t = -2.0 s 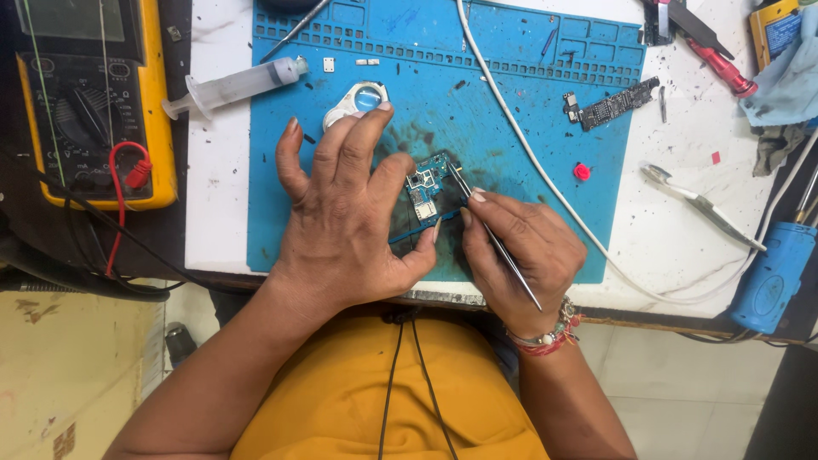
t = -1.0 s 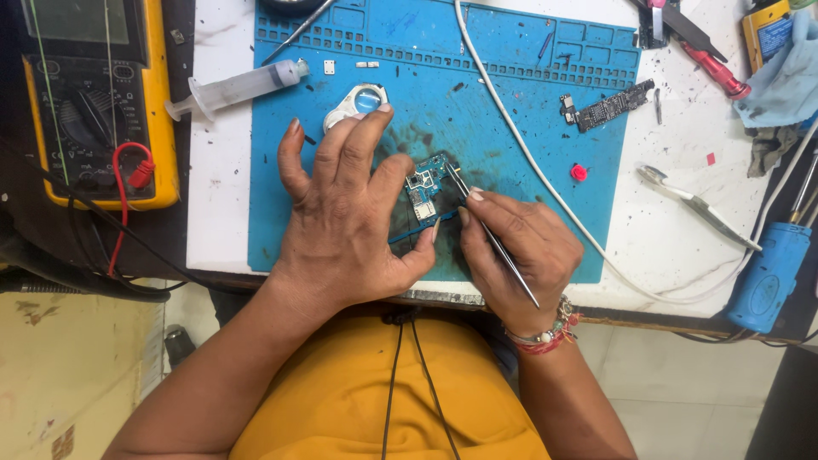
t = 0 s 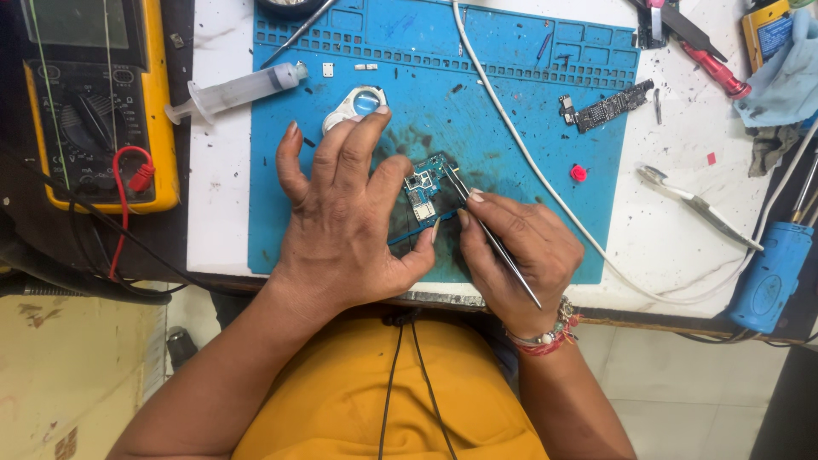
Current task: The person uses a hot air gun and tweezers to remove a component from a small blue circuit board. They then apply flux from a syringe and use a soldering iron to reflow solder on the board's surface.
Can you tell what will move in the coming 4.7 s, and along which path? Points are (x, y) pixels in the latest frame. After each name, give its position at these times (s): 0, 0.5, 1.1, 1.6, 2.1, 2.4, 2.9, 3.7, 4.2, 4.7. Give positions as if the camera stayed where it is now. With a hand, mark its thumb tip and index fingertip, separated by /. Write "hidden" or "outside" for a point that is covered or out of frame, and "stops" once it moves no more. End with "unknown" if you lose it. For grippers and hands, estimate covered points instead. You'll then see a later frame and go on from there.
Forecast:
small blue circuit board: (422, 202) (419, 199) (415, 196) (407, 192) (406, 192) (407, 193) (406, 191) (394, 192) stops
metal tweezers: (492, 235) (492, 234) (509, 229) (510, 238) (507, 239) (507, 237) (531, 214) (533, 179) (543, 176) (543, 176)
right hand: (470, 214)/(475, 197) (469, 214)/(474, 194) (479, 205)/(496, 186) (482, 209)/(492, 199) (479, 211)/(488, 201) (479, 211)/(487, 202) (502, 192)/(524, 171) (488, 207)/(518, 180) (491, 215)/(514, 197) (491, 230)/(518, 209)

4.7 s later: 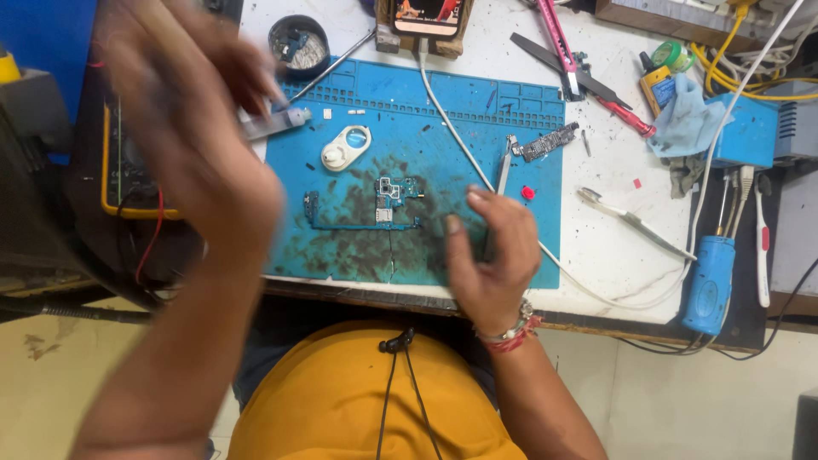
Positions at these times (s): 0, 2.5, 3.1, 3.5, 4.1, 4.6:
grey soldering iron: hidden (363, 43) (488, 267) (472, 264) (520, 234) (532, 245)
left hand: (188, 99)/(233, 87) (389, 416)/(399, 389) (401, 238)/(399, 181) (398, 245)/(391, 198) (390, 238)/(378, 202) (391, 228)/(391, 207)
right hand: (451, 215)/(468, 193) (312, 24)/(308, 43) (468, 237)/(472, 214) (452, 234)/(463, 216) (494, 199)/(508, 185) (501, 205)/(523, 195)

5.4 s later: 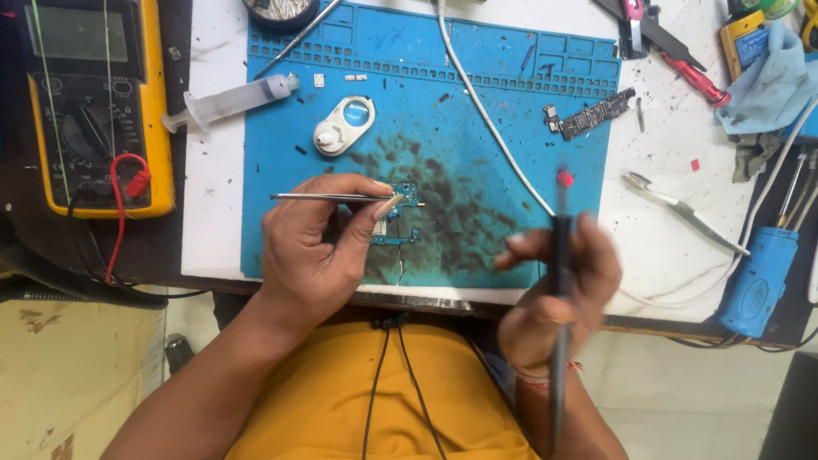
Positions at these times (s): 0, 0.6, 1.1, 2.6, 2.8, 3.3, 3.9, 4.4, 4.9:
metal tweezers: (335, 197) (357, 217) (355, 218) (354, 223) (355, 221) stops
grey soldering iron: (561, 287) (495, 289) (488, 287) (482, 281) (483, 281) (484, 280) (483, 279) (485, 281) (494, 286)
right hand: (542, 295)/(581, 232) (459, 244)/(476, 230) (445, 243)/(461, 238) (440, 240)/(455, 234) (439, 239)/(455, 233) (438, 238)/(454, 232) (438, 237)/(454, 231) (438, 237)/(454, 231) (442, 231)/(455, 212)

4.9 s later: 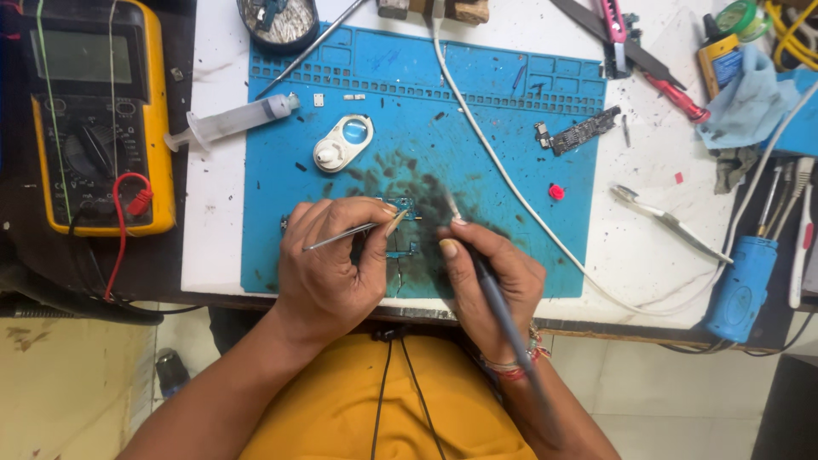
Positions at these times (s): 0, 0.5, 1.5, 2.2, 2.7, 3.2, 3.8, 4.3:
small blue circuit board: (395, 233) (399, 229) (402, 260) (402, 260) (402, 260) (402, 260) (391, 231) (380, 231)
metal tweezers: (354, 231) (342, 233) hidden outside outside (291, 240) (346, 250) (344, 231)
grey soldering iron: (495, 296) (445, 277) hidden hidden hidden (528, 299) (449, 271) (479, 276)
left hand: (389, 220)/(382, 216) (385, 228)/(379, 217) (329, 312)/(324, 321) unknown
right hand: (443, 244)/(456, 225) (402, 255)/(432, 215) outside unknown

